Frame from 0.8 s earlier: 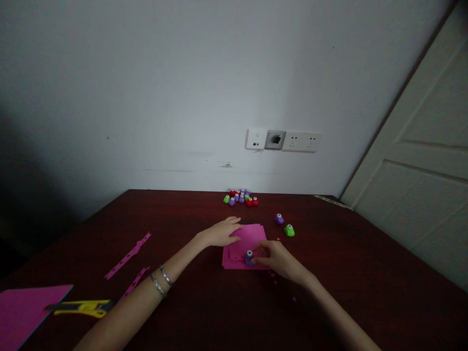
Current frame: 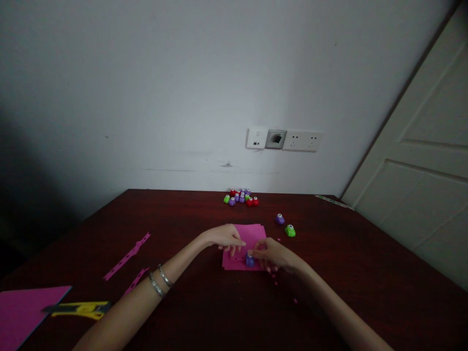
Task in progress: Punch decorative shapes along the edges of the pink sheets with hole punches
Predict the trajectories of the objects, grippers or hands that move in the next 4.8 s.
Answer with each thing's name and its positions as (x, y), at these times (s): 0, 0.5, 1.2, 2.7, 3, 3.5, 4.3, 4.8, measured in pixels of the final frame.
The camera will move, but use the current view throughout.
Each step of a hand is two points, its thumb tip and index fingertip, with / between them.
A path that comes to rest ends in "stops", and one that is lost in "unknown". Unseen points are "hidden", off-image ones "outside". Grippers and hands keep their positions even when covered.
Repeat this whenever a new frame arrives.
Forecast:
left hand: (245, 243)/(239, 252) (238, 227)/(239, 222) (236, 228)/(243, 227) (240, 230)/(239, 232) (258, 251)/(246, 253) (260, 260)/(246, 253) (236, 226)/(232, 224) (233, 231)/(231, 231)
right hand: (248, 251)/(254, 260) (251, 268)/(250, 257) (252, 266)/(252, 254) (248, 253)/(251, 261) (248, 253)/(250, 261) (249, 254)/(247, 259) (248, 253)/(245, 249) (247, 262)/(258, 261)

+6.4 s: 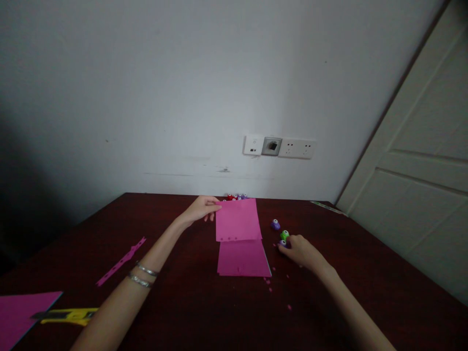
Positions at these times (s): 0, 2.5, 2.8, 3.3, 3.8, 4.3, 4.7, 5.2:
pink paper sheet with punched edge: (238, 220) (245, 253) stops
green hole punch: hidden hidden (221, 199) (228, 208) (237, 227) (247, 239) (252, 245) (258, 241)
right hand: (279, 244)/(288, 251) (269, 246)/(277, 257) (269, 245)/(278, 256) (266, 243)/(274, 255) (262, 239)/(266, 251) (255, 240)/(253, 255) (253, 239)/(251, 256) (258, 235)/(258, 249)

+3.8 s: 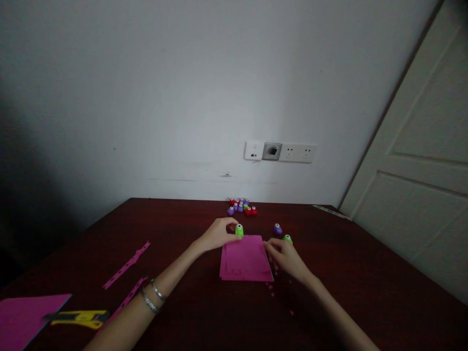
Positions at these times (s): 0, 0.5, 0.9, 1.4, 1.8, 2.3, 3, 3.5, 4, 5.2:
pink paper sheet with punched edge: (246, 255) (246, 255) (246, 255) (246, 255) (245, 254) (246, 249) (240, 223) (238, 211) (242, 214) (242, 216)
green hole punch: (239, 231) (249, 242) (254, 248) (260, 245) (256, 249) (255, 250) (265, 235) (252, 250) (253, 248) (254, 247)
left hand: (240, 238)/(241, 230) (251, 249)/(251, 239) (254, 257)/(254, 247) (233, 234)/(233, 229) (231, 238)/(229, 238) (239, 240)/(236, 241) (230, 214)/(232, 220) (227, 206)/(229, 210) (232, 210)/(236, 211) (233, 212)/(237, 212)
right hand: (264, 242)/(268, 255) (257, 243)/(256, 259) (255, 243)/(253, 260) (260, 238)/(261, 253) (256, 243)/(255, 255) (255, 244)/(254, 256) (266, 238)/(261, 241) (250, 258)/(247, 252) (251, 254)/(248, 254) (253, 250)/(250, 252)

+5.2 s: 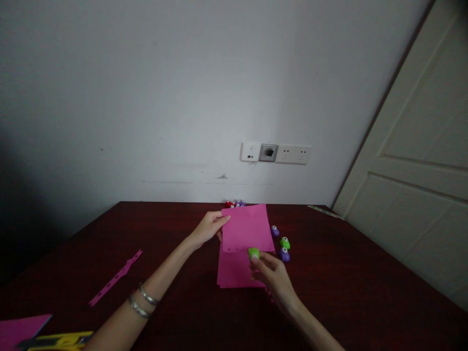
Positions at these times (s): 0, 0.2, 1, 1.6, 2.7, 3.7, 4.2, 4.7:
pink paper sheet with punched edge: (246, 229) (248, 230) (249, 232) (252, 233) (253, 235) (255, 238) (257, 239) (253, 233)
green hole punch: (254, 254) (255, 253) (257, 254) (259, 255) (260, 258) (262, 261) (265, 261) (259, 258)
left hand: (231, 218)/(236, 217) (233, 219)/(237, 218) (236, 221)/(239, 223) (237, 222)/(239, 226) (238, 223)/(239, 229) (240, 225)/(240, 232) (241, 227)/(241, 235) (237, 222)/(239, 227)
right hand: (253, 258)/(250, 260) (255, 258)/(252, 261) (258, 255)/(253, 263) (260, 255)/(257, 266) (259, 255)/(257, 274) (262, 256)/(264, 280) (265, 256)/(267, 277) (260, 258)/(255, 266)

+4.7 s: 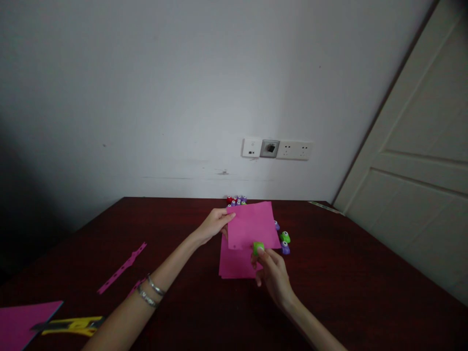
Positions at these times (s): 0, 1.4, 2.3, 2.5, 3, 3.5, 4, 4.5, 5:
pink paper sheet with punched edge: (252, 226) (235, 237) (243, 253) (243, 253) (244, 255) (246, 263) stops
green hole punch: (258, 250) (269, 236) (302, 236) (296, 241) (295, 243) stops
left hand: (237, 215)/(239, 221) (229, 225)/(230, 229) (227, 233)/(223, 243) (228, 234)/(225, 240) (228, 234)/(228, 237) (221, 218)/(221, 221) (231, 211)/(225, 208) (231, 211)/(227, 211) (231, 212)/(227, 213)
right hand: (259, 249)/(254, 258) (271, 232)/(268, 233) (299, 234)/(305, 237) (295, 238)/(300, 242) (293, 241)/(299, 244) (300, 228)/(303, 235) (280, 236)/(283, 245) (274, 241)/(278, 251) (266, 244)/(266, 252)

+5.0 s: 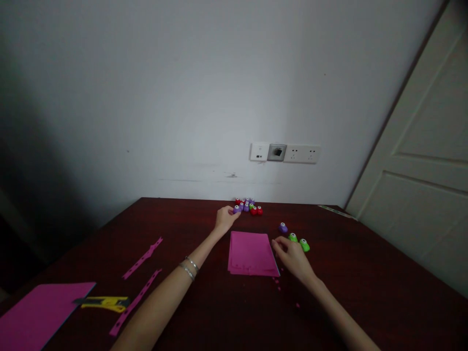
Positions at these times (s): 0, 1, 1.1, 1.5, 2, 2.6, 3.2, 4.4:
pink paper sheet with punched edge: (252, 252) (252, 252) (252, 252) (252, 252) (252, 252) (253, 243) (252, 225) (253, 205)
purple hole punch: (237, 210) (254, 238) (256, 240) (264, 239) (269, 240) (268, 240) (282, 227) (262, 239)
left hand: (239, 212)/(236, 213) (255, 243)/(251, 244) (257, 244)/(253, 245) (261, 246)/(255, 242) (236, 232)/(234, 231) (243, 234)/(241, 232) (238, 220)/(240, 221) (234, 202)/(236, 203)
right hand: (274, 242)/(274, 250) (261, 241)/(258, 245) (261, 241)/(258, 245) (265, 238)/(261, 243) (270, 238)/(266, 242) (268, 239)/(265, 244) (284, 229)/(280, 232) (260, 245)/(258, 244)

